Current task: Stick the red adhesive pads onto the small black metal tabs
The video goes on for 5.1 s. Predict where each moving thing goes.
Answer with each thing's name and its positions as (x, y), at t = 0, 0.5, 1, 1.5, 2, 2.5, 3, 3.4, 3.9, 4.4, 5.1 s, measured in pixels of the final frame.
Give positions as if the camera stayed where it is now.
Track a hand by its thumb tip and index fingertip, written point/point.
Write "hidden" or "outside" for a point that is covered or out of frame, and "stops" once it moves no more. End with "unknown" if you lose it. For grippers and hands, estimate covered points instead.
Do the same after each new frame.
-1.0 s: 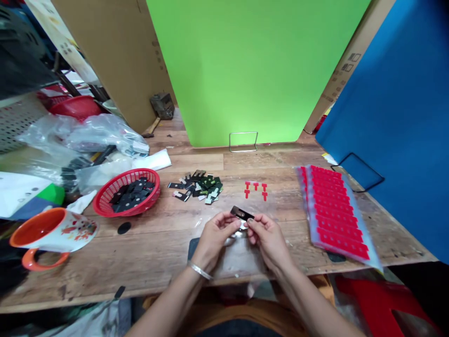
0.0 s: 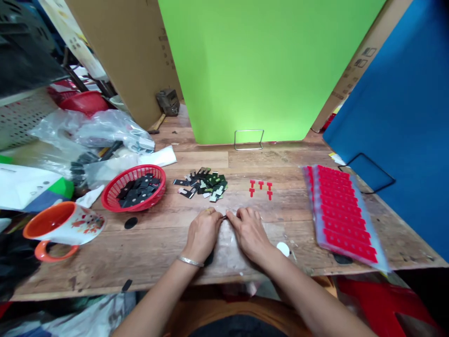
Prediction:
small black metal tab: (223, 217) (251, 190) (262, 185) (261, 184) (266, 208) (264, 224) stops
red T-shaped adhesive pad: (269, 195) (271, 195) (270, 191) (273, 192) (278, 212) (272, 221) (271, 221) (271, 220) stops
left hand: (222, 218)/(222, 222) (255, 190)/(251, 192) (266, 184)/(263, 185) (264, 184)/(263, 185) (267, 217)/(267, 209) (268, 231)/(266, 220) (268, 231)/(267, 221) (268, 230)/(268, 221) (269, 229)/(269, 222) stops
right hand: (235, 224)/(225, 212) (274, 192)/(271, 193) (272, 192)/(267, 193) (279, 191)/(275, 191) (276, 214)/(280, 215) (271, 223)/(275, 222) (270, 223)/(274, 222) (268, 223)/(272, 222) (268, 222)/(272, 221) (273, 222)/(271, 221) (273, 219)/(272, 220)

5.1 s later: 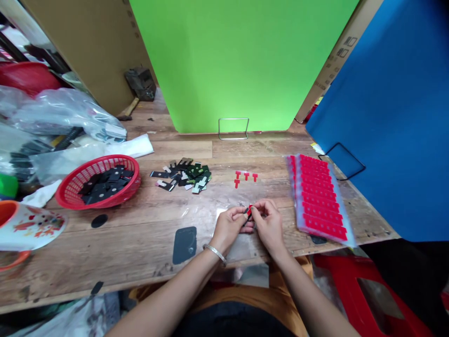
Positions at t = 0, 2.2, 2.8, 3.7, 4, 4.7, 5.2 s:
small black metal tab: hidden hidden hidden (226, 207) (208, 204) (208, 204) (224, 178)
right hand: (255, 208)/(254, 210) (252, 206)/(248, 210) (252, 208)/(248, 214) (241, 213)/(239, 213) (233, 218)/(224, 202) (224, 208)/(216, 196) (239, 182)/(237, 184)

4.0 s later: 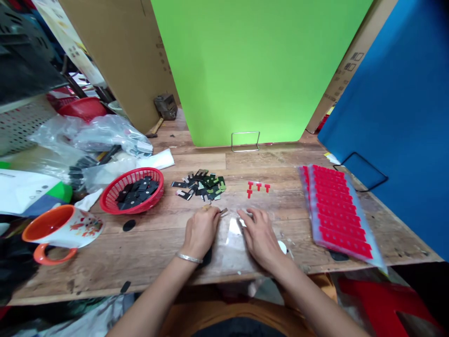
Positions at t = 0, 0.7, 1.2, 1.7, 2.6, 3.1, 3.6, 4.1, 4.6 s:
small black metal tab: (223, 213) (223, 212) (238, 188) (242, 186) (250, 212) (251, 223) stops
red T-shaped adhesive pad: (249, 193) (249, 193) (249, 194) (252, 199) (262, 213) (257, 220) (255, 220) stops
left hand: (220, 214)/(221, 216) (220, 213)/(221, 215) (239, 186)/(237, 187) (241, 185)/(242, 185) (249, 213)/(249, 209) (256, 232)/(252, 220) (256, 231)/(253, 220) (256, 230)/(254, 220) (256, 226)/(253, 221)
right hand: (247, 227)/(238, 211) (238, 216)/(231, 205) (252, 192)/(250, 194) (252, 193)/(248, 195) (259, 215)/(264, 213) (255, 223)/(259, 221) (254, 223)/(258, 221) (254, 223)/(257, 220) (260, 222)/(257, 221)

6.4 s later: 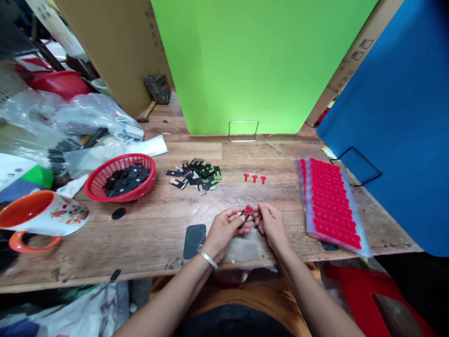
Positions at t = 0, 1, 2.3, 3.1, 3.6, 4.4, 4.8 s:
small black metal tab: hidden hidden hidden (243, 172) (244, 171) (244, 171) (244, 206)
red T-shaped adhesive pad: (255, 178) (255, 178) (255, 178) (253, 176) (254, 176) (264, 178) (256, 207)
left hand: (249, 216)/(248, 210) (195, 192)/(199, 186) unknown
right hand: (261, 201)/(254, 211) (255, 205)/(250, 214) (248, 186)/(244, 184) (255, 175)/(254, 175) (256, 178)/(254, 175) (264, 181)/(265, 180) (254, 209)/(260, 207)

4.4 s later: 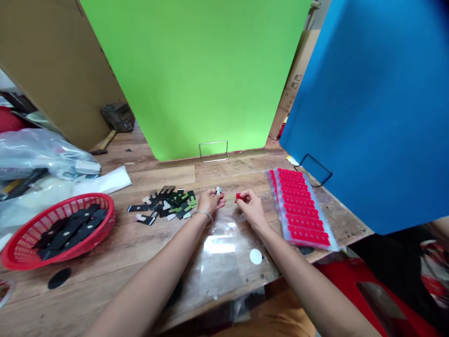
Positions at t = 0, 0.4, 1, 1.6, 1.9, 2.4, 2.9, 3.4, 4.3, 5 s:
small black metal tab: (219, 193) (222, 232) (222, 242) (223, 242) (223, 242) (223, 243) (223, 244) (224, 244) (182, 229) hidden
red T-shaped adhesive pad: (239, 197) (233, 230) (228, 241) (227, 241) (227, 241) (226, 241) (225, 240) (224, 241) (184, 225) hidden
left hand: (223, 193)/(221, 192) (226, 236)/(224, 225) (229, 252)/(229, 240) (229, 252)/(230, 239) (230, 251)/(231, 239) (229, 247)/(232, 238) (229, 245)/(230, 239) (229, 245)/(230, 239) (185, 231)/(186, 226) (178, 208)/(178, 208)
right hand: (238, 200)/(239, 199) (231, 232)/(237, 229) (227, 244)/(232, 240) (227, 244)/(231, 240) (227, 244)/(230, 240) (227, 243)/(229, 240) (232, 238)/(230, 238) (231, 237)/(230, 238) (231, 238)/(229, 247) (230, 236)/(226, 247)

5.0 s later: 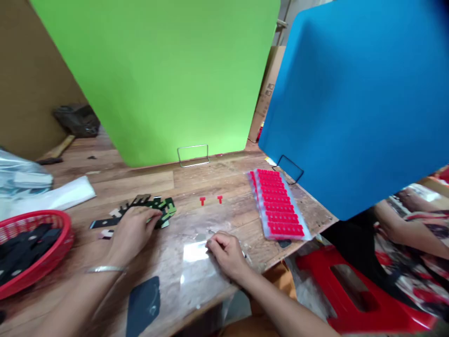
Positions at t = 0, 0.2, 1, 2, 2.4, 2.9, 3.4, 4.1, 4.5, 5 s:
small black metal tab: hidden hidden (181, 212) (194, 199) (198, 194) (198, 195) (199, 195) (204, 251) stops
red T-shaped adhesive pad: (202, 200) (202, 200) (202, 200) (202, 200) (205, 199) (203, 201) (213, 195) (209, 246) stops
left hand: (158, 217)/(158, 217) (172, 204)/(179, 200) (179, 218)/(181, 216) unknown
right hand: (214, 240)/(211, 252) (214, 240)/(211, 251) (213, 245)/(211, 255) (212, 206)/(207, 207) (208, 200)/(205, 201) (207, 202)/(204, 203) (213, 197)/(215, 197) (209, 249)/(213, 245) stops

